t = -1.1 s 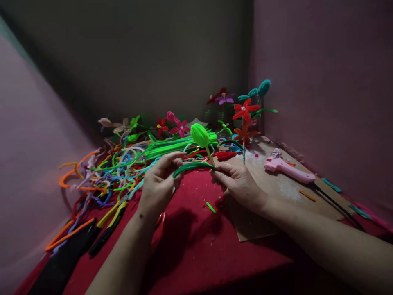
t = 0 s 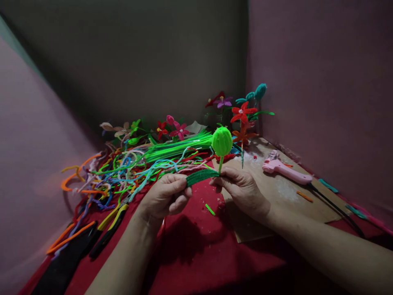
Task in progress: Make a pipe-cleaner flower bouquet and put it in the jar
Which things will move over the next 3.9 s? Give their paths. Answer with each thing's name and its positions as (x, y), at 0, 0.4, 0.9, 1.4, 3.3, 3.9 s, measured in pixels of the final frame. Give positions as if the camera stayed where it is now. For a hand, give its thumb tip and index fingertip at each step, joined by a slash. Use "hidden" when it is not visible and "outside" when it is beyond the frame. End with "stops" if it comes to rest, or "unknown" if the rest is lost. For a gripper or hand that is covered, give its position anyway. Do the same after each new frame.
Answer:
green pipe-cleaner bud with leaf: (221, 147) (214, 148) (211, 146) (202, 147) (175, 155) (180, 156)
orange pipe-cleaner flower: (243, 136) (243, 136) (243, 136) (243, 136) (223, 136) (211, 127)
left hand: (187, 181)/(191, 195) (178, 169)/(182, 184) (200, 180)/(200, 177) (211, 185)/(211, 185) (194, 177)/(192, 182) (196, 178)/(189, 182)
right hand: (215, 181)/(212, 183) (215, 179)/(212, 182) (214, 180)/(211, 182) (207, 193)/(201, 191) (232, 162)/(229, 157) (218, 164)/(219, 164)

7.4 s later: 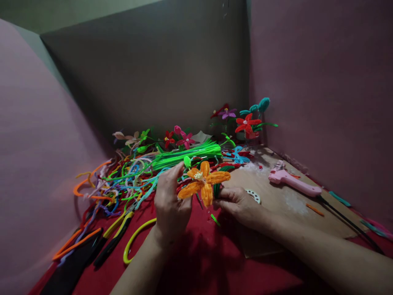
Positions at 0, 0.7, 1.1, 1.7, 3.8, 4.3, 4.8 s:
orange pipe-cleaner flower: (204, 180) (206, 177) (200, 173) (197, 173) (223, 143) (235, 146) (241, 151)
green pipe-cleaner open flower: hidden hidden hidden hidden (221, 114) (188, 93) (180, 124)
left hand: (188, 186)/(185, 167) (192, 185)/(193, 176) (212, 187)/(211, 193) (212, 188)/(211, 197) (225, 121)/(222, 122) (201, 104)/(198, 103) (199, 142)/(196, 139)
right hand: (214, 204)/(212, 209) (215, 204)/(215, 209) (213, 204)/(215, 212) (216, 207)/(217, 220) (231, 173)/(229, 183) (234, 170)/(234, 172) (229, 162)/(222, 167)

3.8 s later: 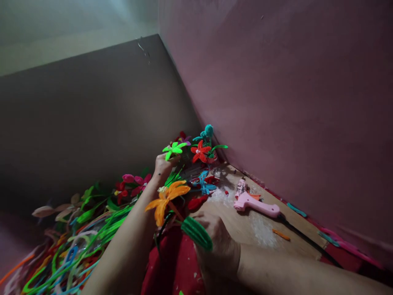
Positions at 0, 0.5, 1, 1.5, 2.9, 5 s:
orange pipe-cleaner flower: (168, 199) (196, 182) (188, 206) (188, 206) (188, 206) (163, 222)
green pipe-cleaner open flower: (174, 150) (115, 151) (75, 223) (98, 258) outside (143, 221)
left hand: (180, 156)/(178, 156) (135, 158)/(134, 155) (109, 239)/(111, 230) (134, 274)/(127, 293) outside (159, 256)/(154, 259)
right hand: (188, 231)/(190, 245) (202, 209)/(204, 210) (180, 223)/(177, 226) outside outside (165, 256)/(167, 264)

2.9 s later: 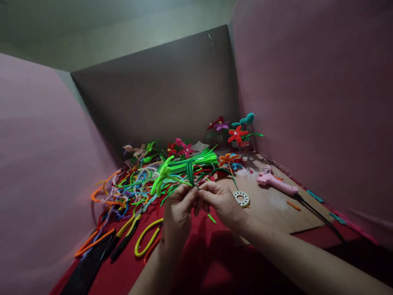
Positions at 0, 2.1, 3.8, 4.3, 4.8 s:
orange pipe-cleaner flower: (228, 160) (207, 167) (213, 161) (217, 159) (214, 161)
green pipe-cleaner open flower: (163, 176) (191, 165) (192, 179) (188, 178) (198, 184)
left hand: (198, 189)/(198, 196) (200, 186)/(195, 189) (201, 196)/(199, 195) (208, 189)/(204, 193) (202, 194)/(198, 200)
right hand: (198, 192)/(199, 200) (200, 190)/(201, 195) (203, 184)/(209, 191) (205, 183)/(209, 192) unknown

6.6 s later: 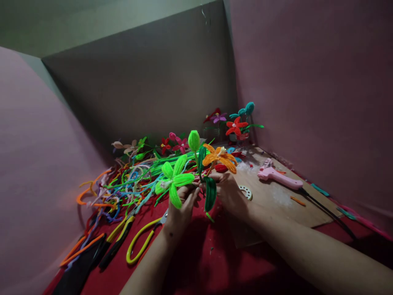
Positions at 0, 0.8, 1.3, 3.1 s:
orange pipe-cleaner flower: (219, 158) (219, 160) (217, 156) (218, 175)
green pipe-cleaner open flower: (173, 180) (193, 178) (170, 176) (185, 180)
left hand: (201, 189)/(203, 188) (198, 192)/(202, 196) (194, 186)/(196, 186) (199, 194)/(199, 194)
right hand: (200, 182)/(201, 190) (199, 183)/(202, 192) (200, 185)/(202, 190) (198, 190)/(198, 199)

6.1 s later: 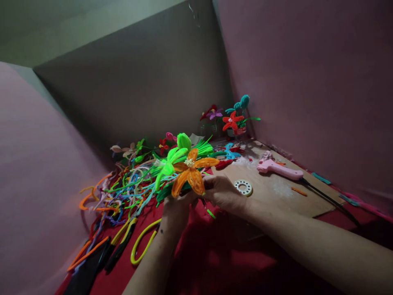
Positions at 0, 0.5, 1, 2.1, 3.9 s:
green pipe-cleaner bud with leaf: (184, 143) (180, 148) (174, 147) (176, 145) (182, 146)
orange pipe-cleaner flower: (192, 171) (191, 173) (187, 171) (175, 177) (172, 174)
green pipe-cleaner open flower: (168, 166) (167, 169) (161, 167) (155, 164) (160, 158)
right hand: (195, 194)/(200, 198) (193, 194)/(199, 202) (193, 201)/(189, 203) (196, 196)/(194, 200) (190, 197)/(192, 197)

